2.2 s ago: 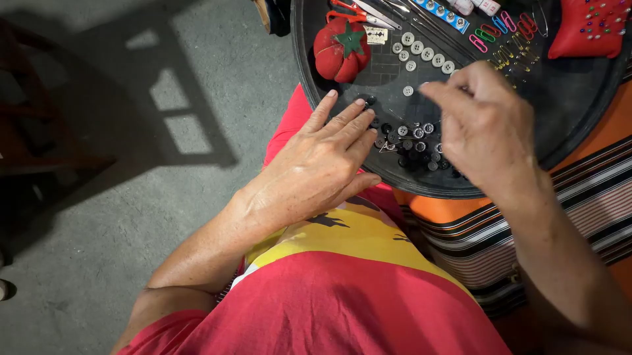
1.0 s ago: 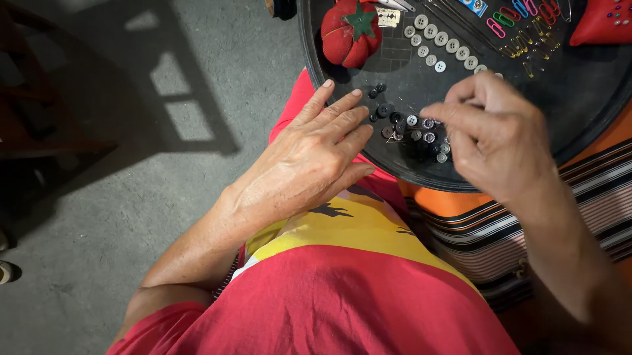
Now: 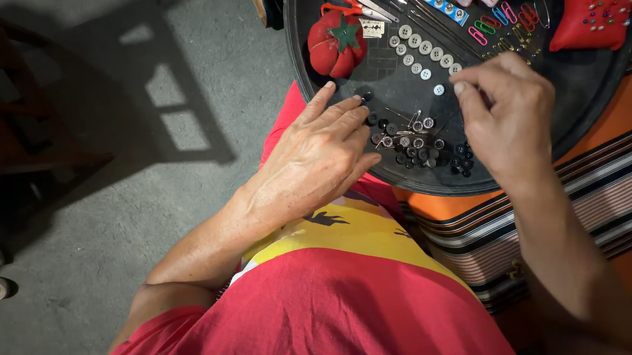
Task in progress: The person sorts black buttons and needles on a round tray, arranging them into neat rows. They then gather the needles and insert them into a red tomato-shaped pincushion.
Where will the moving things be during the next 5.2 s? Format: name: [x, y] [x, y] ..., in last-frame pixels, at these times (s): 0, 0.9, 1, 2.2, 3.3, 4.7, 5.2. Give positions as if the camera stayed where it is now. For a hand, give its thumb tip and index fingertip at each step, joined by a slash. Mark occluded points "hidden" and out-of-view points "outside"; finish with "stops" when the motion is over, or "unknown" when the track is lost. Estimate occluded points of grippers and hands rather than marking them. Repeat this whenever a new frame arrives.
left hand: [371, 163]/[360, 136] [363, 159]/[357, 127] [364, 159]/[357, 127] [375, 177]/[373, 133] [378, 173]/[371, 140] [414, 213]/[419, 163] [419, 209]/[427, 151]
right hand: [462, 86]/[458, 77] [448, 96]/[427, 78] [447, 94]/[427, 75] [412, 138]/[405, 128] [460, 103]/[452, 96] [444, 168]/[442, 153] [445, 173]/[443, 156]

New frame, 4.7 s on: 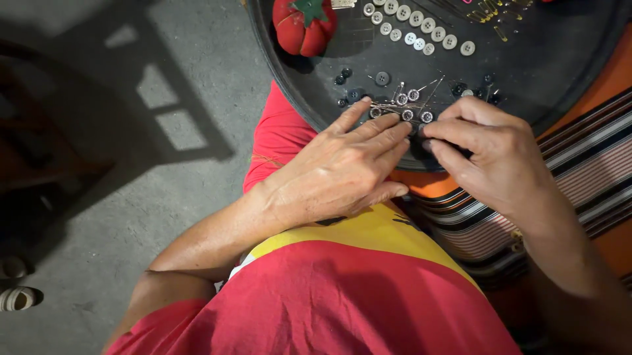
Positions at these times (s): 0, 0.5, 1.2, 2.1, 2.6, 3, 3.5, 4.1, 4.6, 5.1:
small grey button: hidden hidden hidden [461, 94] [437, 62] stops
small grey button: hidden hidden hidden hidden [439, 131] [439, 131] [439, 131] [439, 131] [432, 125] [460, 67]
left hand: [401, 194]/[404, 141] [408, 189]/[411, 127] [478, 165]/[482, 94] [450, 176]/[442, 109] [439, 169]/[427, 99] [417, 168]/[403, 99] [410, 174]/[402, 105] [382, 163]/[379, 100] [388, 191]/[390, 139] [384, 188]/[383, 141]
right hand: [433, 144]/[429, 128] [434, 150]/[430, 131] [474, 162]/[469, 152] [479, 100]/[482, 94] [483, 86]/[482, 72] [483, 91]/[471, 78] [469, 105]/[459, 92] [472, 76]/[466, 63] [431, 128]/[442, 117] [463, 69]/[467, 64]

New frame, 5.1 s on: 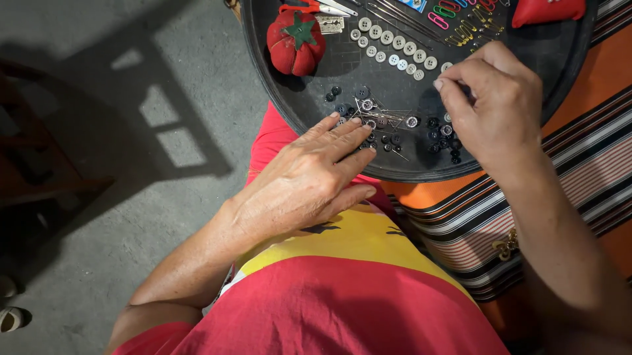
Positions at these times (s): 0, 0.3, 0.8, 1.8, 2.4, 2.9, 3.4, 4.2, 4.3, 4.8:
small grey button: hidden hidden hidden hidden [463, 114] [461, 114] [456, 90] [443, 84] stops
left hand: [369, 196]/[367, 151] [362, 191]/[365, 147] [365, 191]/[367, 148] [407, 195]/[423, 136] [447, 186]/[453, 109] [446, 197]/[458, 119] [439, 201]/[442, 125] [434, 204]/[436, 130] [429, 206]/[430, 132] [447, 211]/[453, 141]
right hand: [442, 82]/[445, 77] [451, 78]/[451, 75] [438, 88]/[432, 80] [465, 123]/[453, 111] [489, 121]/[482, 109] [465, 117]/[475, 110] [467, 99]/[468, 96] [494, 88]/[483, 71] [512, 100]/[511, 83] [485, 144]/[491, 138]

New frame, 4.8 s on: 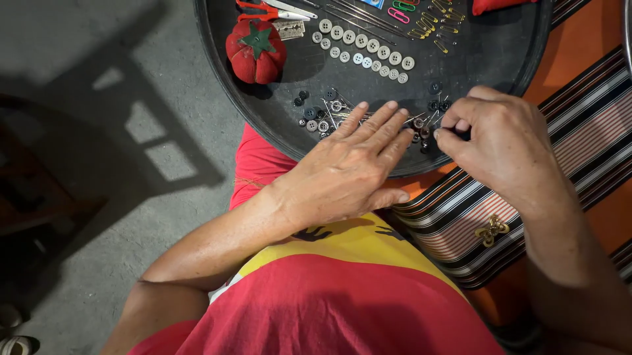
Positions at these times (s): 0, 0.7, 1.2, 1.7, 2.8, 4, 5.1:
small white button: [438, 131] [406, 79] stops
left hand: [406, 200]/[405, 132] [351, 185]/[348, 121] [313, 167]/[306, 116] [313, 159]/[303, 120] [316, 172]/[300, 123] [299, 160]/[287, 129] [299, 144]/[291, 112]
right hand: [442, 132]/[447, 125] [418, 91]/[417, 85] [463, 81]/[450, 77] [431, 96]/[420, 81] [387, 125]/[364, 109] [361, 119]/[329, 110] [348, 124]/[337, 114]

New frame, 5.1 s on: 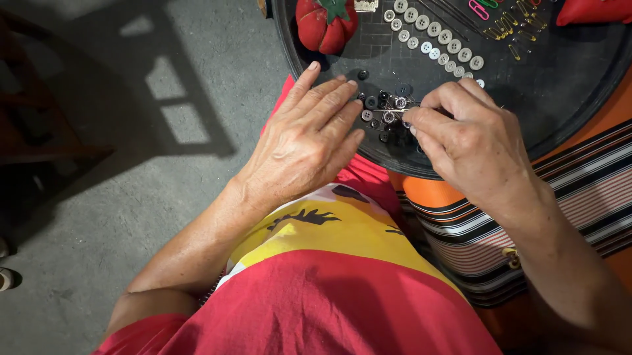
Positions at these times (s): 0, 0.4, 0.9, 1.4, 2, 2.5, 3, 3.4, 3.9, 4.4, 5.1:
silver-rimmed dark button: [408, 122] [402, 98] [395, 68] [387, 61] [374, 35] stops
silver-rimmed dark button: hidden hidden hidden hidden [429, 135] [431, 132] [431, 139] [400, 82] [391, 55] [386, 43] [386, 43]
left hand: [358, 139]/[358, 103] [393, 142]/[400, 85] [394, 168]/[392, 115] [366, 161]/[361, 117] [364, 163]/[361, 120] [365, 163]/[363, 127] [363, 165]/[362, 128] [362, 165]/[360, 127] [363, 168]/[360, 128] [362, 164]/[362, 124] [363, 162]/[364, 123]
right hand: [414, 127]/[406, 115] [420, 130]/[415, 118] [403, 69]/[406, 62] [416, 82]/[397, 66] [431, 68]/[421, 48] [435, 137]/[438, 123] [434, 141]/[443, 135] [412, 75]/[412, 73] [418, 79]/[396, 57] [455, 63]/[444, 39] [453, 127]/[458, 127]

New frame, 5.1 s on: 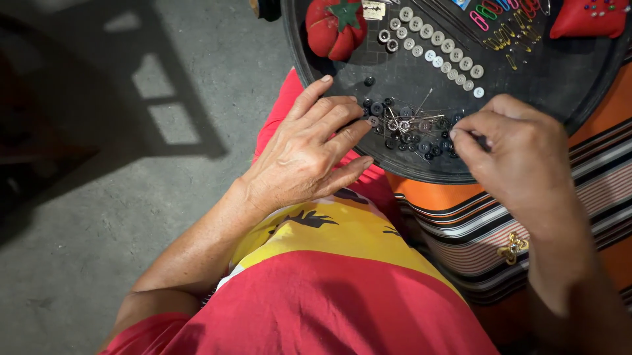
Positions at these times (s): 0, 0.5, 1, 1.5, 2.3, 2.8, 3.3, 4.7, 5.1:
silver-rimmed dark button: [453, 132] [401, 76] [392, 54] stops
silver-rimmed dark button: [404, 126] [404, 126] [404, 126] [404, 126] [399, 129] [396, 130] [409, 90] [404, 66] [404, 66]
left hand: [366, 163]/[368, 124] [364, 168]/[366, 128] [364, 169]/[367, 126] [361, 167]/[364, 125] [374, 179]/[376, 128] [371, 178]/[375, 128] [371, 178]/[373, 130] [364, 176]/[369, 134] [363, 175]/[367, 136]
right hand: [452, 130]/[457, 130] [406, 72]/[411, 72] [420, 77]/[400, 58] [407, 135]/[403, 114] [404, 138]/[404, 128] [399, 139]/[399, 121] [415, 88]/[418, 86] [426, 125]/[410, 117] [395, 126]/[387, 112]

